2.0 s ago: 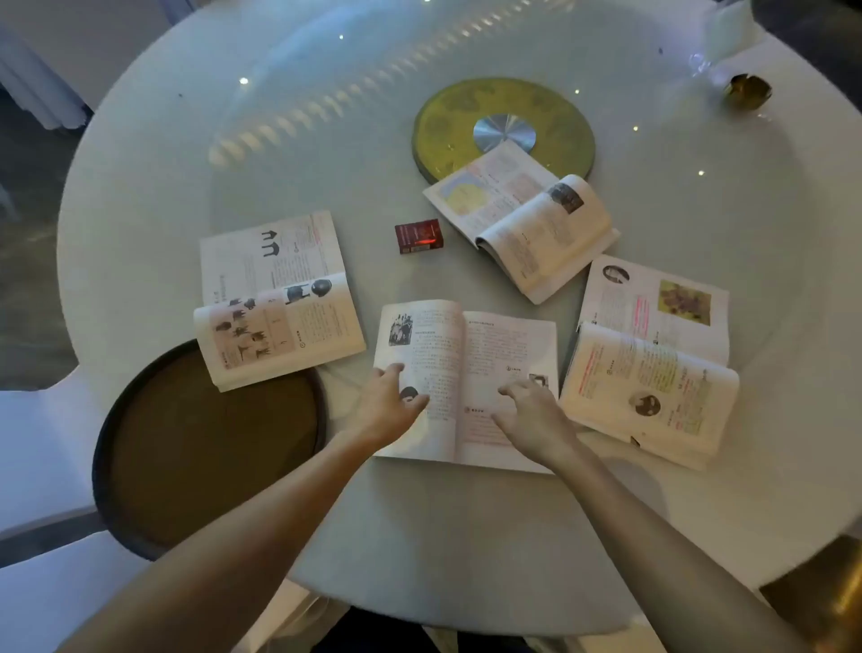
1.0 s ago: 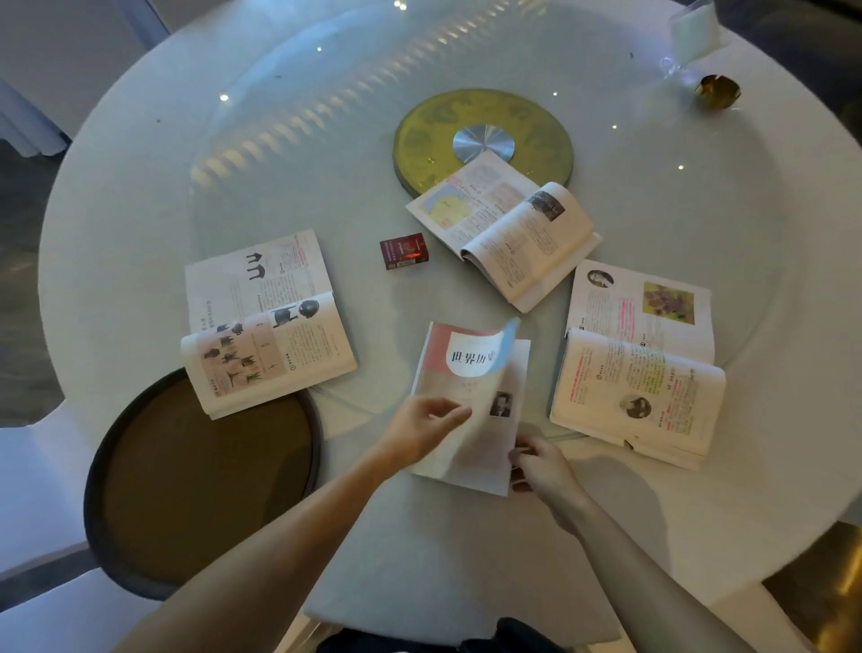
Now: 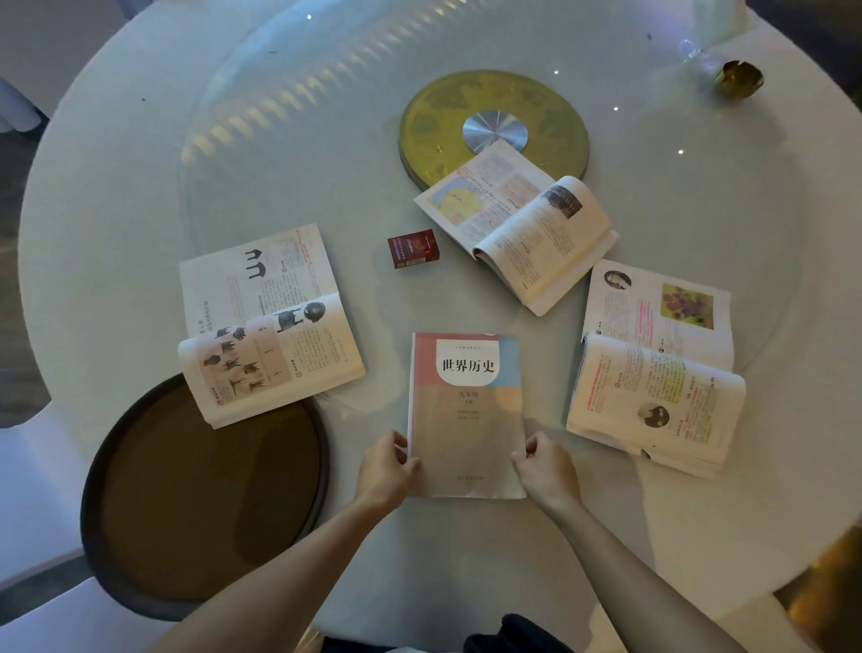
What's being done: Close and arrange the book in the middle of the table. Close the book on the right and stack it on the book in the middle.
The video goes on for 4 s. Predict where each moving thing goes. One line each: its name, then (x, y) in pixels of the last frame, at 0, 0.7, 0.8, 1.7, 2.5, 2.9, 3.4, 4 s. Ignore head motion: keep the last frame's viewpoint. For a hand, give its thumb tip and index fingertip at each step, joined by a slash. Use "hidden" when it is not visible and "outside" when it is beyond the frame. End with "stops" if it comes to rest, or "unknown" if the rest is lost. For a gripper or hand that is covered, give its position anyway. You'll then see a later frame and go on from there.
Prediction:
World History book with warship cover: (656, 364) (656, 364) (656, 364) (658, 332) (637, 365) (644, 396) (545, 378) (466, 413)
left hand: (414, 458)/(408, 452) (556, 403)/(532, 393) (584, 390)/(549, 378) (597, 295)/(617, 322) (614, 359)/(613, 370) (605, 381)/(605, 365) (506, 352)/(507, 338) (423, 397)/(421, 377)
right hand: (516, 452)/(525, 459) (683, 415)/(700, 424) (709, 417)/(731, 428) (756, 333)/(731, 350) (706, 377)/(717, 378) (695, 430)/(696, 434) (604, 405)/(596, 416) (517, 425)/(524, 430)

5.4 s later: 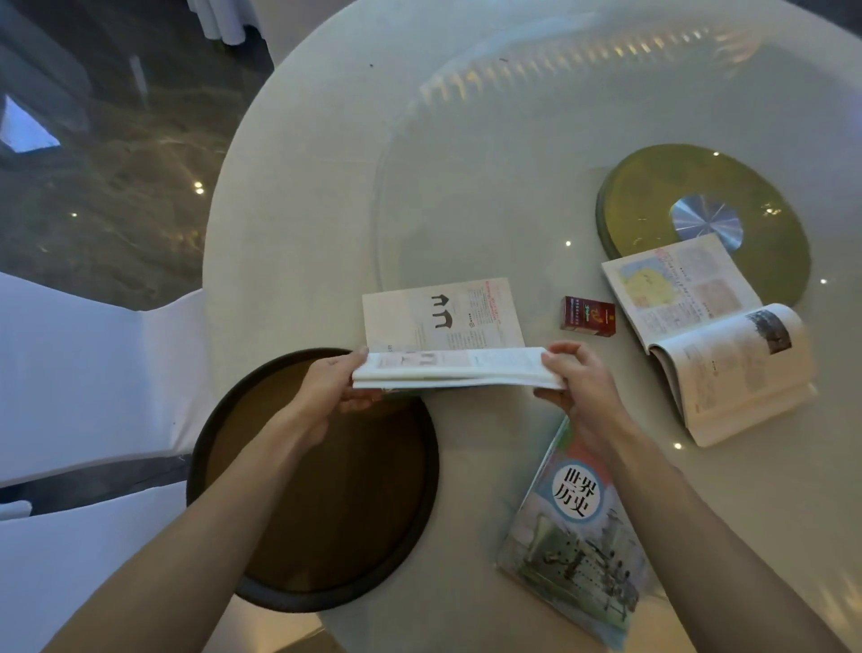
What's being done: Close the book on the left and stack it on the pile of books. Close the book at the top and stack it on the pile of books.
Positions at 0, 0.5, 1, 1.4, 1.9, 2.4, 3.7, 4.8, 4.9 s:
Chinese History book with horse chariot cover: (448, 350) (445, 334) (443, 337) (462, 366) (515, 400) (590, 512) (595, 524) stops
left hand: (366, 354)/(381, 368) (418, 391)/(423, 409) (414, 371)/(410, 379) (435, 356)/(414, 338) (502, 374)/(500, 345) (562, 464)/(554, 449) (614, 456)/(589, 436) (684, 384)/(671, 379) (705, 399)/(687, 383)
right hand: (543, 359)/(546, 352) (490, 308)/(508, 282) (490, 329)/(504, 306) (506, 391)/(514, 391) (559, 413)/(540, 417) (649, 527)/(638, 527) (683, 501)/(677, 518) (791, 391)/(792, 388) (795, 412)/(800, 409)

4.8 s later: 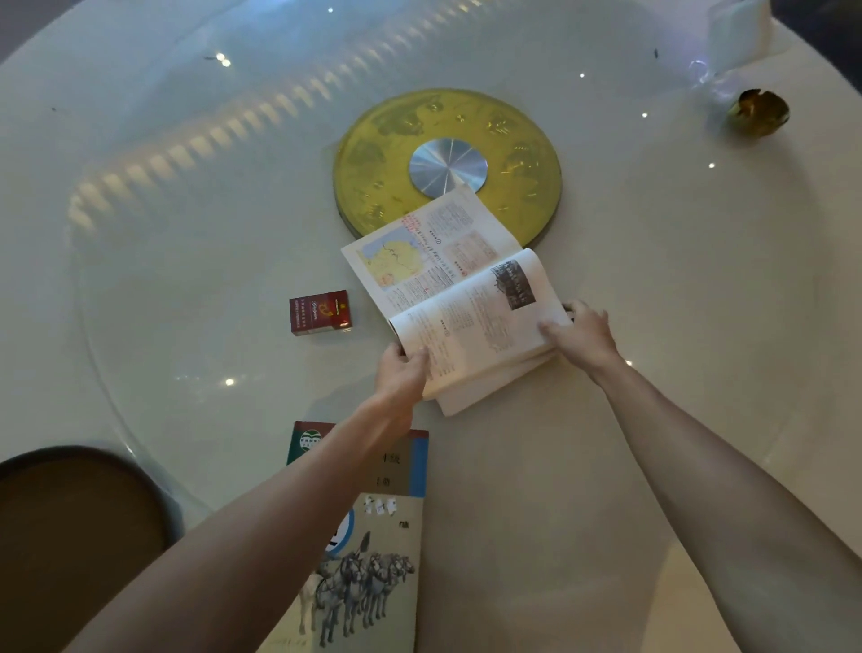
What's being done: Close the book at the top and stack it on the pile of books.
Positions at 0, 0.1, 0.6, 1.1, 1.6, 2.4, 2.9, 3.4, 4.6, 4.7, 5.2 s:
Chinese History book with golden relief cover: (455, 296) (458, 299) (534, 419) (561, 482) (537, 452) (562, 489) (480, 492) (352, 537) (351, 549) (353, 548) (371, 476)
left hand: (423, 353)/(421, 350) (439, 364)/(428, 351) (475, 475)/(474, 446) (452, 444)/(464, 454) (515, 517)/(509, 525) (521, 474)/(508, 467) (423, 468)/(422, 449) (293, 525)/(292, 494) (300, 569)/(307, 545) (306, 570)/(313, 545) (326, 492)/(336, 470)
right hand: (543, 319)/(557, 312) (549, 339)/(568, 331) (625, 449)/(619, 448) (692, 499)/(654, 503) (604, 425)/(618, 393) (623, 539)/(629, 558) (525, 520)/(513, 512) (410, 548)/(409, 553) (414, 557)/(401, 569) (416, 557)/(403, 565) (441, 481)/(436, 506)

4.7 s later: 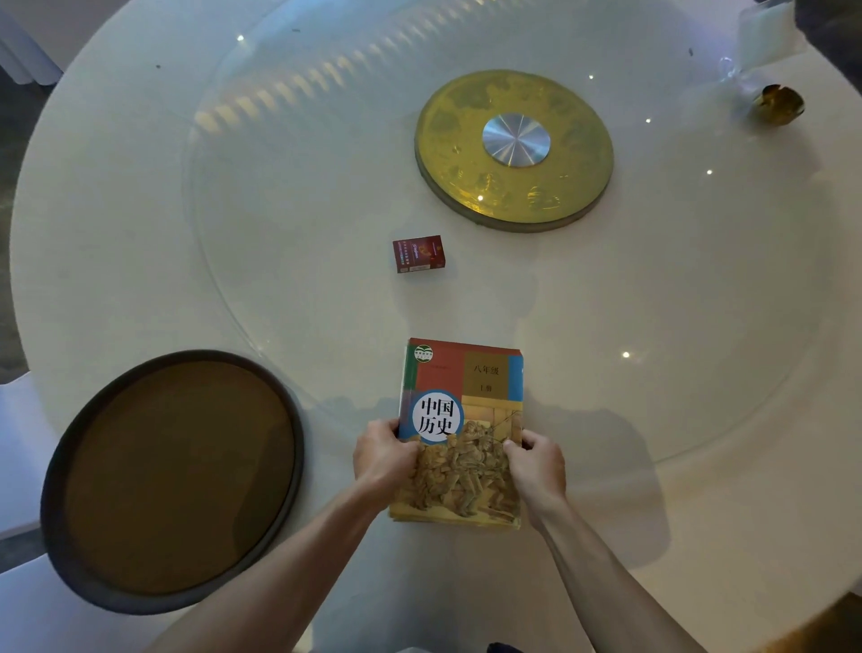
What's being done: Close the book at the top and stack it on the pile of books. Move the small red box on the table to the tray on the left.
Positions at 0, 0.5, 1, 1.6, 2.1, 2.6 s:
Chinese History book with golden relief cover: (459, 432) (476, 374) (477, 361) (465, 359) stops
small red box: (419, 253) (419, 253) (419, 253) (421, 248) (353, 284) (219, 409)
left hand: (423, 446)/(422, 432) (440, 384)/(444, 371) (411, 315)/(400, 313) (404, 256)/(403, 257) (336, 291)/(330, 297) (198, 431)/(193, 432)
right hand: (508, 443)/(497, 449) (526, 386)/(523, 406) (523, 298)/(530, 288) (438, 241)/(437, 247) (371, 280)/(376, 269) (229, 394)/(236, 385)

